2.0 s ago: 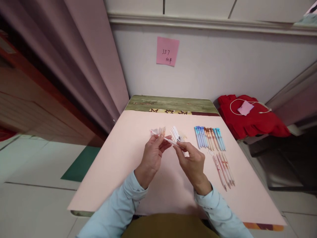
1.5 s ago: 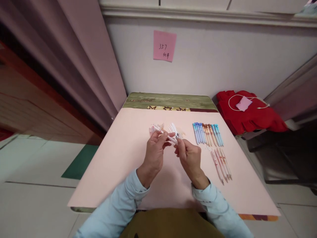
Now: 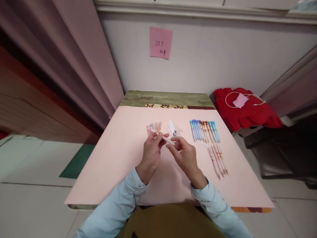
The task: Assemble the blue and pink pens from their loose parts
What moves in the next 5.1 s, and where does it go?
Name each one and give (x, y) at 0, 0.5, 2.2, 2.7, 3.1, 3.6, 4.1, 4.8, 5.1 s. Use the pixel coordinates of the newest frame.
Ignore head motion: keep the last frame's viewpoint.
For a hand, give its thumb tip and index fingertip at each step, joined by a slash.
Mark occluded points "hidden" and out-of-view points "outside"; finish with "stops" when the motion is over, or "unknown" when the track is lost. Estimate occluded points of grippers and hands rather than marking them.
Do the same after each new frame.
pink pen: (165, 138) (166, 140) (210, 160) stops
translucent pink pen top: (148, 129) (148, 129) (148, 129) (142, 129) (148, 130) (148, 134) (149, 141) (141, 136) (143, 135)
white ink refill: hidden hidden hidden hidden (164, 134) (162, 144) (159, 143) (151, 138) (153, 138)
translucent pen barrel: hidden hidden hidden hidden hidden hidden (172, 137) (173, 142) (175, 148)
left hand: (163, 133)/(162, 136) (165, 135)/(165, 137) (151, 131)/(147, 132) (145, 133)/(143, 133) (152, 131)/(152, 131) (152, 131)/(152, 132) (154, 139)/(154, 141) (146, 135)/(146, 136) (148, 134)/(150, 135)
right hand: (169, 143)/(170, 144) (168, 145)/(171, 146) (190, 153)/(192, 153) (173, 134)/(173, 135) (168, 142)/(168, 144) (171, 152)/(170, 153) (171, 141)/(173, 139) (176, 145)/(177, 144) (174, 149)/(174, 148)

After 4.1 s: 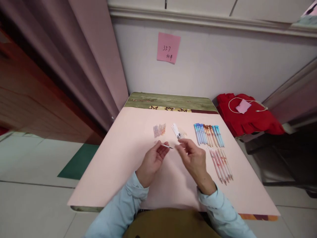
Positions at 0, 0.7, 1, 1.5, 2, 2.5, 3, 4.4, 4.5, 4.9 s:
translucent pink pen top: (157, 143) (149, 137) (151, 136) (152, 136) (160, 137) (163, 139) (167, 141) (173, 143) (176, 146) (208, 152)
white ink refill: (166, 145) (157, 140) (160, 140) (163, 142) hidden hidden hidden hidden hidden hidden
translucent pen barrel: (180, 139) (180, 144) (183, 151) (182, 151) (175, 146) (181, 149) (181, 152) (183, 158) (186, 161) (214, 166)
left hand: (161, 141)/(161, 143) (152, 137)/(153, 138) (155, 135)/(157, 137) (158, 135)/(159, 138) (167, 136)/(167, 140) (171, 139)/(169, 142) (174, 142)/(173, 144) (182, 147)/(178, 150) (185, 151)/(180, 153) (187, 157)/(183, 157)
right hand: (180, 144)/(180, 142) (183, 147)/(183, 146) (183, 152)/(182, 151) (181, 152)/(180, 151) (179, 148)/(177, 147) (180, 150)/(182, 148) (184, 152)/(183, 156) (183, 161)/(182, 164) (184, 165)/(185, 166) (214, 168)/(216, 170)

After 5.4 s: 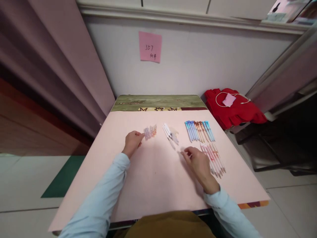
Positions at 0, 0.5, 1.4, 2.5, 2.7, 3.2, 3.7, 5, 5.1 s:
translucent lilac pen top: (145, 134) (145, 133) (144, 134) (142, 135) (145, 140) (139, 140) (138, 137) (148, 138) (148, 138)
white ink refill: (166, 134) (166, 134) (159, 140) (157, 143) (156, 146) (147, 142) (149, 142) hidden hidden
translucent pen barrel: hidden hidden hidden hidden (168, 137) (172, 144) (164, 147) (164, 143) (164, 143)
left hand: (146, 135)/(143, 138) (150, 135)/(145, 138) (142, 133)/(141, 132) (146, 133)/(147, 137) (148, 139)/(149, 141) (141, 139)/(140, 139) (142, 137)/(142, 138) (154, 136)/(156, 139) (155, 136)/(156, 140)
right hand: (184, 152)/(186, 153) (174, 146)/(177, 147) (164, 145)/(165, 150) (164, 146)/(166, 149) (160, 149)/(162, 149) (174, 149)/(177, 149) (170, 151)/(170, 151) (170, 145)/(169, 144) (169, 146)/(169, 145)

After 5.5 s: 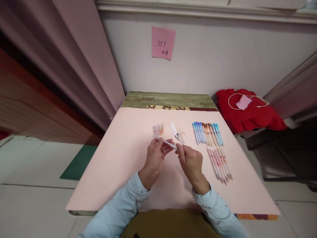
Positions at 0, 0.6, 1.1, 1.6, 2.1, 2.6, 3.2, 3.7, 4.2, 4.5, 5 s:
translucent lilac pen top: (158, 139) (156, 138) (157, 140) (161, 142) (168, 147) (194, 151) (208, 153) stops
translucent pen barrel: (171, 145) (172, 147) (170, 148) (172, 154) (177, 160) (201, 164) (215, 167) (211, 168) stops
white ink refill: hidden hidden hidden hidden hidden hidden (174, 130) (174, 130) (171, 129) (170, 127) (166, 136)
left hand: (163, 137)/(164, 140) (163, 138)/(163, 140) (165, 140)/(164, 143) (169, 145)/(167, 148) (176, 151)/(174, 152) (183, 156)/(180, 156) (155, 138)/(152, 138) (157, 131)/(153, 134) (154, 133)/(153, 135) (155, 133)/(153, 134) (151, 128)/(152, 131)
right hand: (177, 145)/(177, 151) (174, 149)/(176, 148) (175, 150)/(176, 155) (178, 155)/(176, 164) (178, 162)/(180, 167) (202, 166)/(203, 169) (211, 164)/(218, 168) (181, 142)/(183, 144) (176, 134)/(177, 135) (176, 133)/(174, 135) (171, 145)/(172, 149)

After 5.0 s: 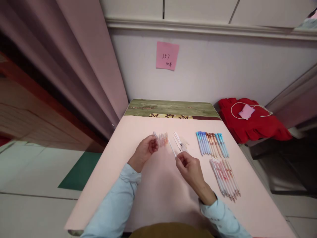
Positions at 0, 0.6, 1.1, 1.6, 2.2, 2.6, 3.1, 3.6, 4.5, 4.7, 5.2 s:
translucent lilac pen top: (156, 137) (160, 139) (163, 138) (159, 150) (152, 147) (153, 144) (151, 143) (152, 144) (156, 145) (157, 146) (159, 150)
white ink refill: (172, 149) (173, 155) (171, 152) (168, 156) (158, 149) (162, 148) (162, 150) (165, 151) hidden hidden hidden
translucent pen barrel: hidden hidden (184, 150) (184, 150) (185, 150) (181, 157) (180, 161) (181, 160) (175, 156) (175, 157) (176, 161)
left hand: (156, 139)/(157, 142) (160, 139)/(161, 140) (167, 141)/(165, 141) (163, 148)/(163, 151) (152, 145)/(153, 146) (156, 143)/(157, 146) (157, 142)/(158, 146) (161, 143)/(161, 146) (166, 146)/(165, 148) (165, 146)/(165, 149) (168, 151)/(167, 154)
right hand: (177, 159)/(178, 163) (179, 166)/(180, 170) (176, 162)/(177, 167) (174, 159)/(174, 159) (187, 155)/(189, 157) (186, 162)/(186, 160) (184, 164)/(182, 161) (186, 164)/(183, 161) (181, 161)/(179, 158) (181, 162)/(181, 160) (181, 162)/(181, 165)

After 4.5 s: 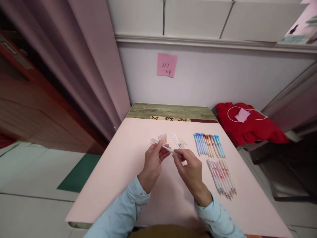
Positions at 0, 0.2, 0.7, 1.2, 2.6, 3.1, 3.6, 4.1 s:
translucent lilac pen top: (155, 141) (155, 142) (157, 145) (156, 147) (156, 150) (177, 142) (205, 162) (204, 162)
translucent pen barrel: (171, 151) (171, 151) (172, 155) (173, 159) (168, 162) (184, 163) (210, 177) (210, 177)
left hand: (163, 142)/(163, 144) (163, 142)/(163, 145) (165, 146)/(164, 150) (165, 150)/(164, 153) (163, 153)/(161, 156) (170, 151)/(167, 154) (166, 139)/(160, 141) (164, 140)/(158, 141)
right hand: (177, 155)/(175, 153) (177, 156)/(176, 155) (176, 157)/(177, 161) (175, 163)/(177, 162) (166, 167)/(168, 166) (192, 175)/(193, 176) (212, 179)/(216, 178) (181, 148)/(181, 150)

